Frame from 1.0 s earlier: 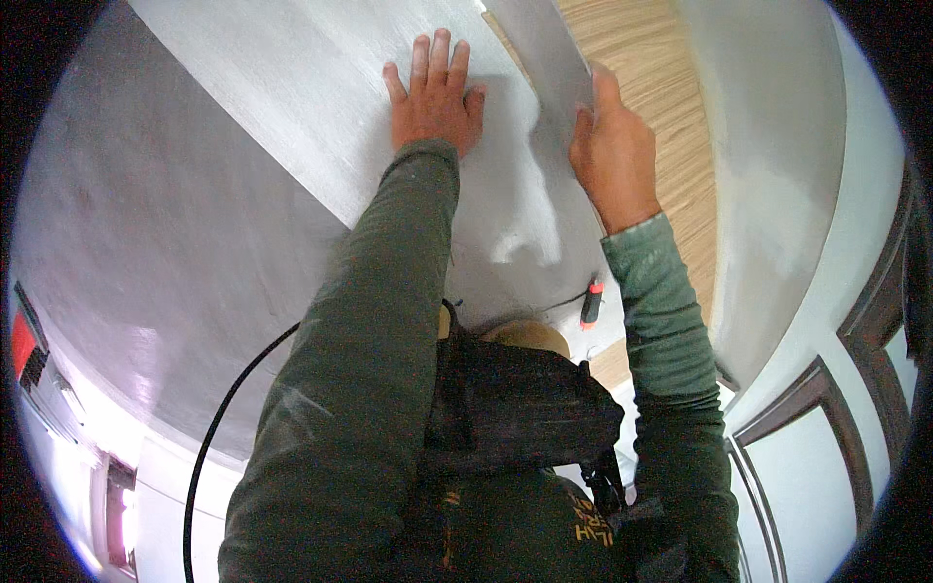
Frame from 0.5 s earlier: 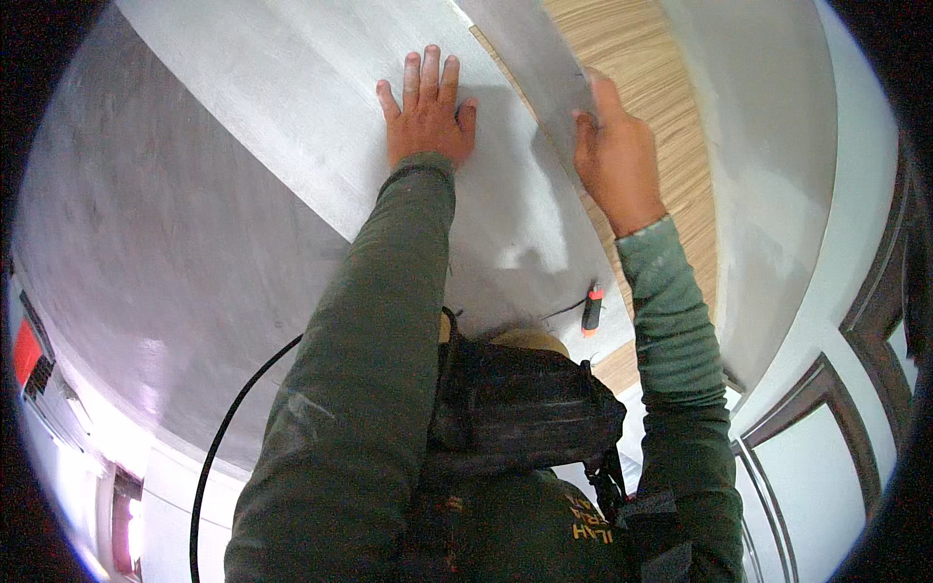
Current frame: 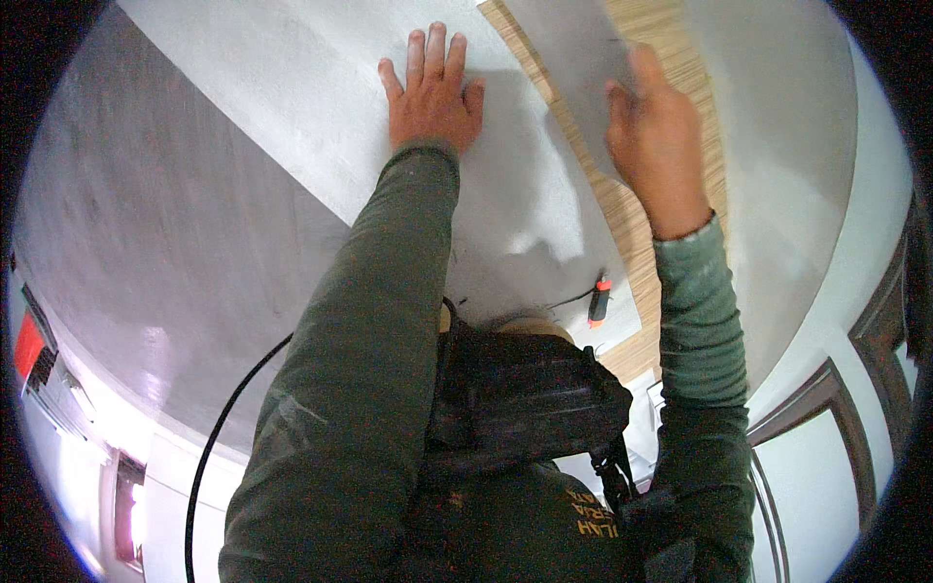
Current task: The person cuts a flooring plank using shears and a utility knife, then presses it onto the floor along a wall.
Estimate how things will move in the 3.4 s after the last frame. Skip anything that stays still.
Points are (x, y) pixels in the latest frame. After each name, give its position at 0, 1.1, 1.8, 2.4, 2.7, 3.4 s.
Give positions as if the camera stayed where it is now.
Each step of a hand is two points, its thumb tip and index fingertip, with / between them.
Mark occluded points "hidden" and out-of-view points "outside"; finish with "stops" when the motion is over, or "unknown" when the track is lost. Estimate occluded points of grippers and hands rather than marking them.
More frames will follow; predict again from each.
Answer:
short grey flooring plank offcut: (574, 58) (652, 258) (612, 219) (629, 202) (659, 191) (659, 191)
left hand: (476, 81)/(457, 36) (528, 102)/(492, 38) (524, 93)/(486, 35) (515, 88)/(475, 34) (501, 84)/(469, 43) (482, 96)/(456, 67)
right hand: (593, 94)/(598, 66) (647, 293)/(650, 288) (601, 250)/(604, 252) (607, 234)/(633, 238) (634, 184)/(665, 175) (601, 85)/(635, 65)

